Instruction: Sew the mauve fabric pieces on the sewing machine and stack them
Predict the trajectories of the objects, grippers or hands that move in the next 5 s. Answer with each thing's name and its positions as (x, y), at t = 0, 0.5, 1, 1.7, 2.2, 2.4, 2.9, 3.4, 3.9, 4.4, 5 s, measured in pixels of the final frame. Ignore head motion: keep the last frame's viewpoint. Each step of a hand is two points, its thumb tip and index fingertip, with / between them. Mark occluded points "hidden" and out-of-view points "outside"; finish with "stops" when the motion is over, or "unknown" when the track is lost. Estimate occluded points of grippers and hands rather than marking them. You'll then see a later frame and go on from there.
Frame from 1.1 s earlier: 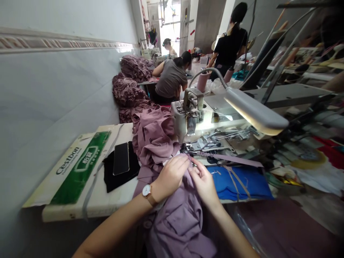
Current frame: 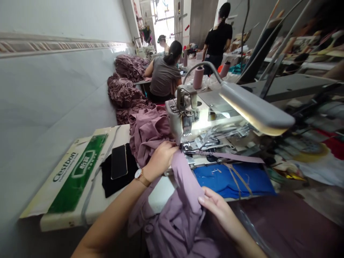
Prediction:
mauve fabric garment piece: (182, 204) (187, 202) (189, 216) (179, 210) (179, 202) (177, 195) (180, 182) (177, 176) (171, 163) (164, 152) (160, 141)
left hand: (176, 151)/(182, 148) (181, 207)/(180, 199) (144, 204)/(143, 205) (153, 214)/(152, 203) (170, 199)/(164, 188) (167, 182)/(167, 176) (175, 165)/(170, 151) (165, 138)/(165, 133) (158, 132)/(161, 126) (155, 108)/(159, 104) (177, 167)/(181, 162)
right hand: (199, 196)/(196, 198) (201, 190)/(194, 185) (237, 247)/(214, 229) outside (225, 255)/(219, 249) (219, 241)/(218, 239) (210, 214)/(204, 195) (201, 207)/(198, 207) (194, 186)/(192, 186) (189, 178)/(186, 177) (187, 169)/(183, 164)

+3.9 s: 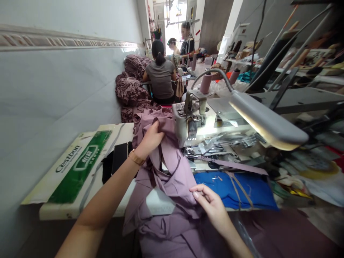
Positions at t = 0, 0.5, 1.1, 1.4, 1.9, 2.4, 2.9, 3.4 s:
mauve fabric garment piece: (172, 166) (166, 154) (162, 143) (161, 136) (161, 155) (167, 162) (170, 167) (161, 202)
left hand: (162, 134)/(165, 128) (160, 110)/(165, 106) (177, 171)/(182, 166) (175, 157)/(181, 152) (171, 172)/(168, 176) (176, 169)/(189, 163) (173, 158)/(178, 155) (143, 181)/(148, 182)
right hand: (193, 191)/(191, 192) (189, 183)/(185, 182) (188, 173)/(184, 168) (189, 170)/(185, 160) (172, 187)/(170, 181) (194, 184)/(197, 193) (187, 177)/(190, 183) (196, 204)/(185, 196)

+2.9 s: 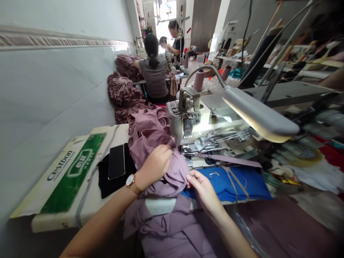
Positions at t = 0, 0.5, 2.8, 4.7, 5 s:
mauve fabric garment piece: (168, 166) (160, 202) (171, 190) (162, 157) (158, 156)
left hand: (170, 156)/(175, 154) (141, 182)/(146, 183) (160, 182)/(157, 196) (162, 123)/(166, 115) (182, 182)/(188, 172)
right hand: (186, 174)/(188, 180) (195, 201)/(184, 194) (214, 237)/(214, 248) (186, 173)/(187, 174) (190, 184)/(189, 187)

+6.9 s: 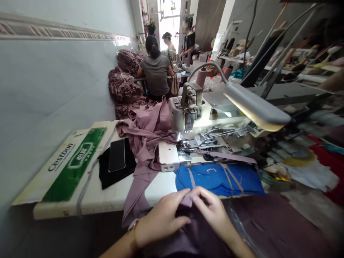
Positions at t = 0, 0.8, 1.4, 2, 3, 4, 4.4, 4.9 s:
mauve fabric garment piece: (185, 222) (180, 205) (176, 202) (177, 198) (174, 197) (176, 192) (177, 184) (173, 168)
left hand: (187, 215)/(191, 193) (177, 165)/(184, 159) (177, 167)/(188, 159) (176, 160)/(185, 153) (167, 206)/(170, 200) (167, 177)/(164, 190) (168, 157)/(167, 153) (166, 135)/(167, 128)
right hand: (193, 195)/(192, 203) (190, 158)/(191, 162) (191, 201)/(193, 204) (196, 189)/(197, 192) (195, 226)/(197, 228) (214, 234)/(214, 233) (205, 214)/(200, 200) (195, 187)/(190, 191)

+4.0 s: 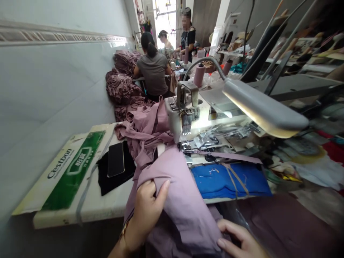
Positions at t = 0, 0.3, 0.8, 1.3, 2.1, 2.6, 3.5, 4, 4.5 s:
mauve fabric garment piece: (176, 197) (177, 189) (171, 173) (169, 162) (172, 173) (163, 156) (149, 169) (164, 185) (172, 182)
left hand: (166, 182)/(163, 196) (166, 160)/(165, 156) (163, 136)/(165, 129) unknown
right hand: (217, 239)/(218, 238) (207, 219)/(202, 203) (196, 190)/(191, 195) (187, 175)/(183, 175) (209, 209)/(208, 210) (194, 179)/(190, 174) (178, 178)/(175, 175) (175, 192)/(172, 186) (191, 184)/(189, 182)

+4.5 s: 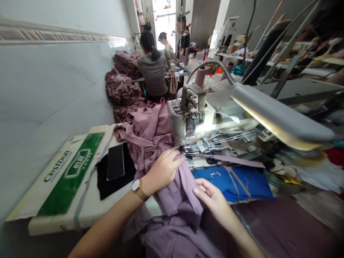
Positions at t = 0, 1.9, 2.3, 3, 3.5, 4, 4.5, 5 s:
mauve fabric garment piece: (175, 186) (173, 205) (172, 202) (176, 184) (169, 162) (165, 155) (163, 158) (166, 168)
right hand: (193, 189)/(192, 187) outside/(187, 239) unknown

